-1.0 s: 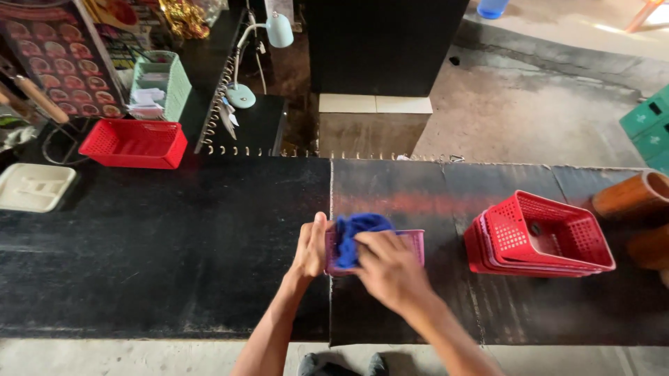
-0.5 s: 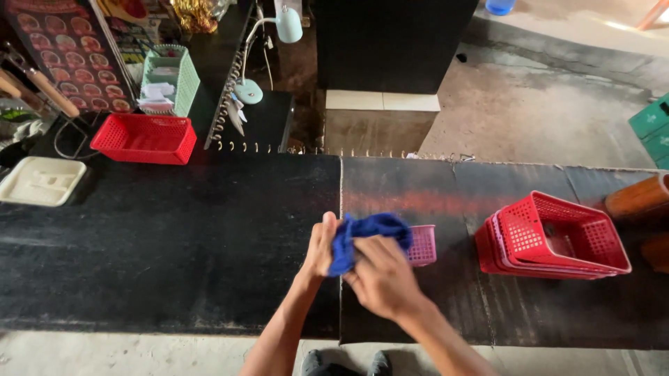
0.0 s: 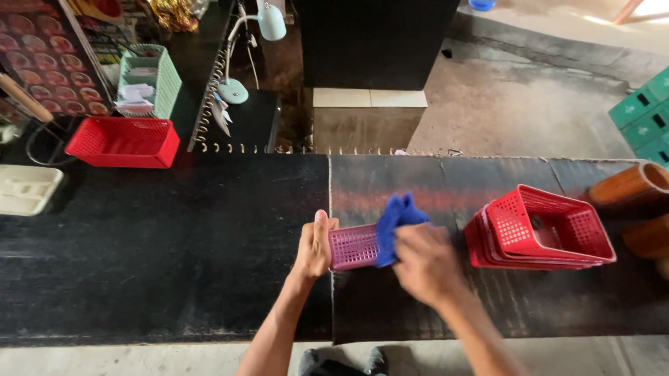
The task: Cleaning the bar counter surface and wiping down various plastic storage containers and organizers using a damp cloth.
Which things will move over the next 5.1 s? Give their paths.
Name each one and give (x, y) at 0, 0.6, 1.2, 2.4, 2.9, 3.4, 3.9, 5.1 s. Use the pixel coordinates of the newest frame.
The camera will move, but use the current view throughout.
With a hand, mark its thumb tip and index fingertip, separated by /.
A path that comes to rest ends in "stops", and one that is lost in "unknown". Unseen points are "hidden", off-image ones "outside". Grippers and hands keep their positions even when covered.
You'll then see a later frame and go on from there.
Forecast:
pink plastic basket: (371, 245) (369, 243) (380, 232) (367, 214) (382, 236) (383, 241) (377, 233) (386, 230)
blue cloth: (397, 225) (408, 227) (413, 210) (396, 204) (362, 221) (367, 229) (425, 216) (357, 230)
left hand: (320, 213)/(327, 247) (323, 204)/(323, 234) (382, 191)/(382, 221) (317, 180)/(349, 198) (322, 198)/(338, 199) (340, 214)/(357, 197) (318, 194)/(347, 207) (324, 209)/(345, 217)
right hand: (399, 261)/(394, 245) (406, 240)/(412, 226) (409, 232)/(410, 206) (402, 213)/(397, 198) (378, 230)/(375, 198) (393, 220)/(394, 207) (439, 214)/(429, 204) (346, 255)/(363, 242)

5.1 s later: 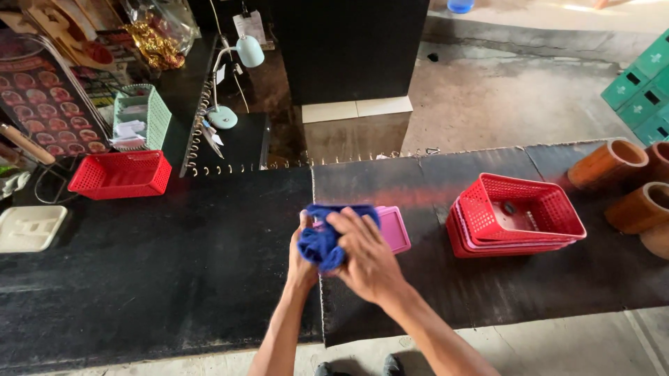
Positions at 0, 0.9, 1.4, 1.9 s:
pink plastic basket: (366, 233) (348, 243) (348, 229) (353, 237)
blue cloth: (332, 235) (365, 210) (355, 205) (396, 201)
left hand: (303, 219)/(325, 225) (304, 223)/(321, 237) (300, 218)/(313, 231) (298, 225)/(318, 241)
right hand: (325, 261)/(339, 246) (362, 218)/(370, 198) (347, 226)/(351, 199) (398, 201)/(392, 199)

